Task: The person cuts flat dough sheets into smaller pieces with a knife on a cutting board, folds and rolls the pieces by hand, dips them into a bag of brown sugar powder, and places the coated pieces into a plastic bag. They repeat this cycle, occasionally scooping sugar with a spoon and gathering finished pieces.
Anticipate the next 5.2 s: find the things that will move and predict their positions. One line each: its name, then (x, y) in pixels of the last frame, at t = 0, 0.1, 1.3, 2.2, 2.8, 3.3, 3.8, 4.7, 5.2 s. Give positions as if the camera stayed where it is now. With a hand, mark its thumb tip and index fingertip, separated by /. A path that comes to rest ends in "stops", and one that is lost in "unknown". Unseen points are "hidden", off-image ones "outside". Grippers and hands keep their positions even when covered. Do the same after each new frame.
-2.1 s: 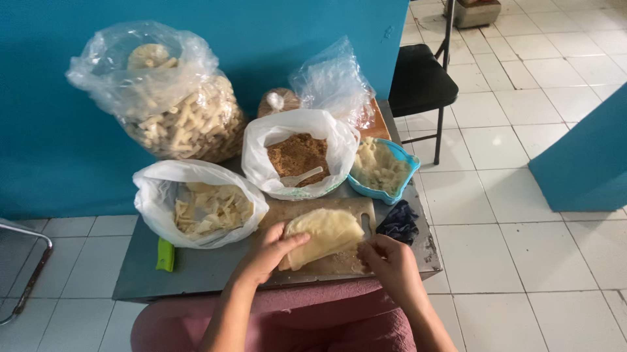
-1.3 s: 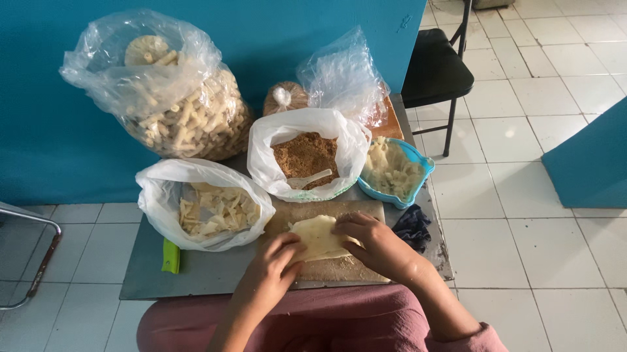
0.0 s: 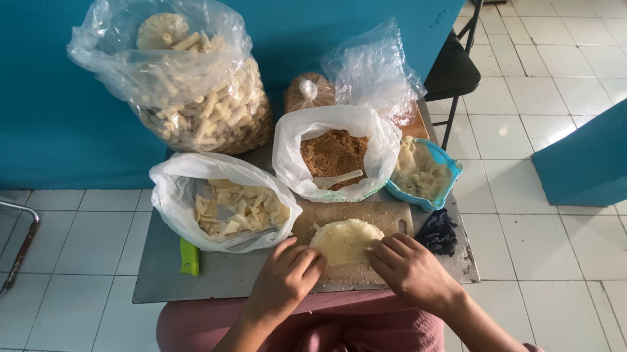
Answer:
green-handled knife: (189, 255) (189, 255) (185, 242) (433, 266) (423, 284) (389, 284) (353, 272) (360, 271) (343, 248)
left hand: (314, 272)/(321, 258) (314, 273)/(322, 260) (199, 251)/(180, 248) (331, 261)/(325, 242) (335, 246)/(321, 222) (338, 253)/(321, 234) (334, 246)/(315, 233) (343, 269)/(335, 256) (342, 270)/(337, 251)
right hand: (381, 270)/(371, 253) (381, 270)/(372, 251) (393, 274)/(396, 248) (426, 294)/(413, 266) (414, 301)/(410, 281) (389, 305)/(388, 279) (359, 298)/(366, 288) (375, 302)/(380, 292) (355, 282)/(359, 269)

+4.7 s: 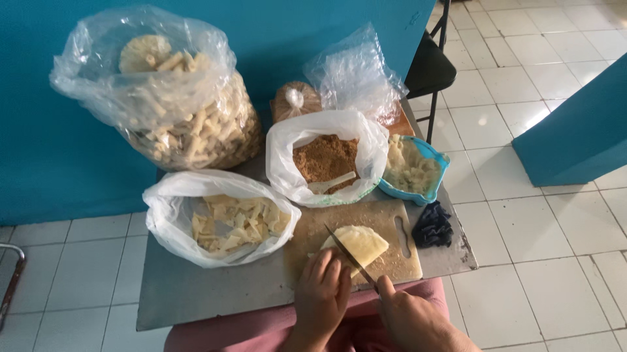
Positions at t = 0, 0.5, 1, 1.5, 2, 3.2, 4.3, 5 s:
green-handled knife: (362, 271) (344, 250) (352, 264) (354, 265) (349, 265) (355, 276) (395, 300) (407, 211)
folded stack of dough sheets: (357, 247) (356, 242) (356, 247) (359, 246) (354, 243) (353, 241) (358, 241) (360, 225)
cut wedge of dough sheets: hidden hidden hidden hidden hidden (327, 256) (224, 210) (221, 207)
left hand: (346, 271)/(337, 259) (345, 272)/(338, 254) (343, 281)/(335, 257) (342, 275)/(335, 252) (337, 271)/(331, 247) (335, 275)/(330, 248) (249, 227)/(232, 196) (352, 242)/(350, 211)
right hand: (381, 301)/(385, 290) (359, 283)/(361, 269) (378, 309)/(377, 286) (369, 303)/(374, 284) (368, 307)/(370, 284) (372, 314)/(377, 293) (423, 324)/(415, 301) (423, 247)/(414, 216)

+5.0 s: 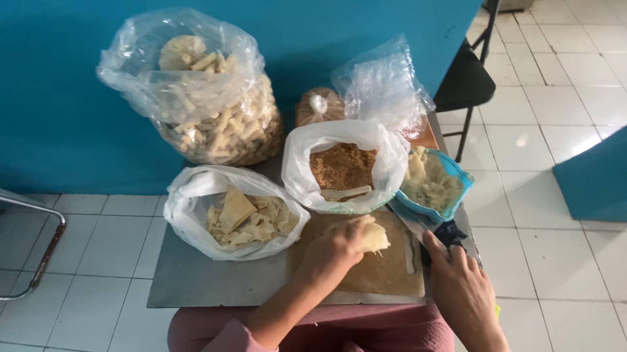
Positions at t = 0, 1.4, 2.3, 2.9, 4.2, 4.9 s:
green-handled knife: (421, 230) (432, 253) stops
folded stack of dough sheets: (370, 237) (297, 233) (407, 217) stops
cut wedge of dough sheets: (351, 227) (237, 221) stops
small dough wrapper: hidden hidden (333, 251) (347, 270) (346, 260) (357, 265)
left hand: (361, 253)/(362, 221) (280, 243)/(279, 235) (323, 263)/(326, 261) (331, 266)/(336, 262) (335, 259)/(333, 252) (345, 261)/(343, 255)
right hand: (434, 268)/(429, 235) (383, 272)/(384, 254) (355, 269)/(357, 245) (368, 260)/(360, 255) (437, 220)/(430, 207) (443, 194)/(435, 188)

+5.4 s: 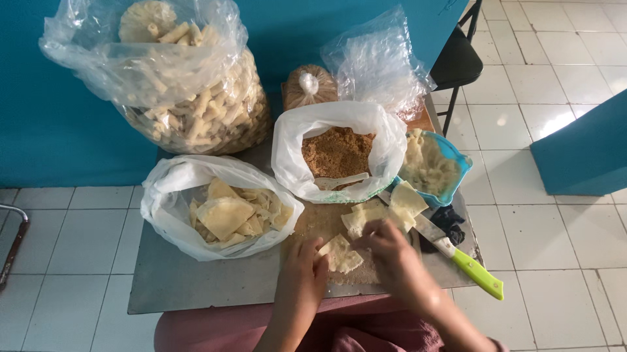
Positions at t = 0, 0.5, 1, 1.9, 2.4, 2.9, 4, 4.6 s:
white plastic spoon: (341, 181) (341, 181) (341, 181) (366, 164) (382, 199) (360, 260) (337, 165) (330, 174)
left hand: (325, 259)/(320, 242) (326, 259)/(318, 250) (327, 258)/(319, 257) (324, 259)/(318, 257) (321, 262)/(315, 258) (326, 265)/(321, 254) (332, 264)/(328, 258) (334, 267)/(331, 261)
right hand: (378, 256)/(355, 245) (372, 266)/(350, 229) (379, 248)/(356, 224) (383, 161)/(383, 162) (416, 200)/(414, 203) (388, 271)/(387, 263) (369, 164)/(369, 140) (355, 258)/(363, 255)

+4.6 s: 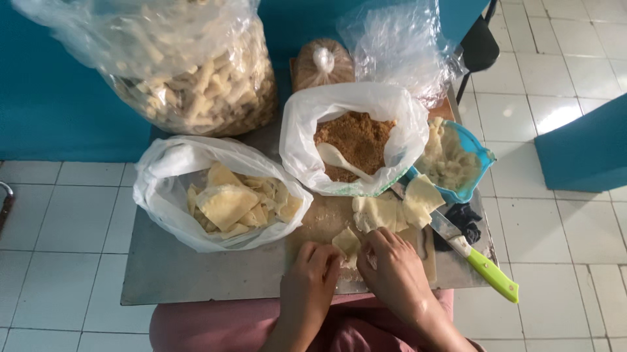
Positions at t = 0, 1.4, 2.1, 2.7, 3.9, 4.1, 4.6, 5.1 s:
left hand: (339, 259)/(337, 253) (334, 261)/(333, 252) (332, 256)/(327, 249) (317, 254)/(324, 242) (304, 240)/(320, 203) (279, 232)/(285, 201) (225, 227)/(215, 203) (222, 226)/(209, 206)
right hand: (361, 250)/(370, 248) (355, 258)/(357, 250) (351, 267)/(346, 250) (352, 258)/(350, 244) (359, 245)/(357, 222) (349, 250)/(346, 233) (309, 144)/(315, 138) (283, 36)/outside

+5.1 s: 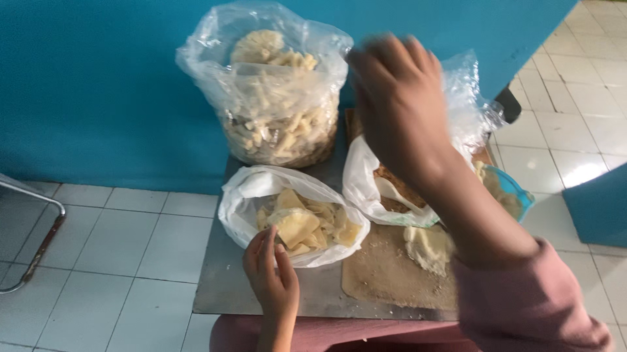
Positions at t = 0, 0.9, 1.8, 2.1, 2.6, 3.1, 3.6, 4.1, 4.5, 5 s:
white plastic spoon: (394, 195) (394, 195) (394, 195) (394, 195) (394, 195) (394, 195) (389, 197) (390, 190) (388, 189) (432, 191)
small dough wrapper: (427, 247) (398, 260) (399, 269) (394, 268) (384, 273) (386, 272) stops
left hand: (281, 249)/(273, 229) (382, 258)/(385, 246) (381, 271)/(377, 248) (369, 276)/(365, 249) (364, 276)/(354, 244) (367, 277)/(355, 265) (368, 279)/(357, 273) (368, 277)/(358, 273) (367, 278)/(358, 275) (366, 278)/(357, 278)
right hand: (369, 94)/(356, 67) (411, 297)/(404, 281) (486, 204)/(474, 184) (493, 203)/(482, 189) (404, 276)/(383, 249) (416, 278)/(389, 242) (402, 216)/(406, 208) (400, 191)/(398, 187) (393, 177)/(389, 178) (438, 192)/(434, 186)

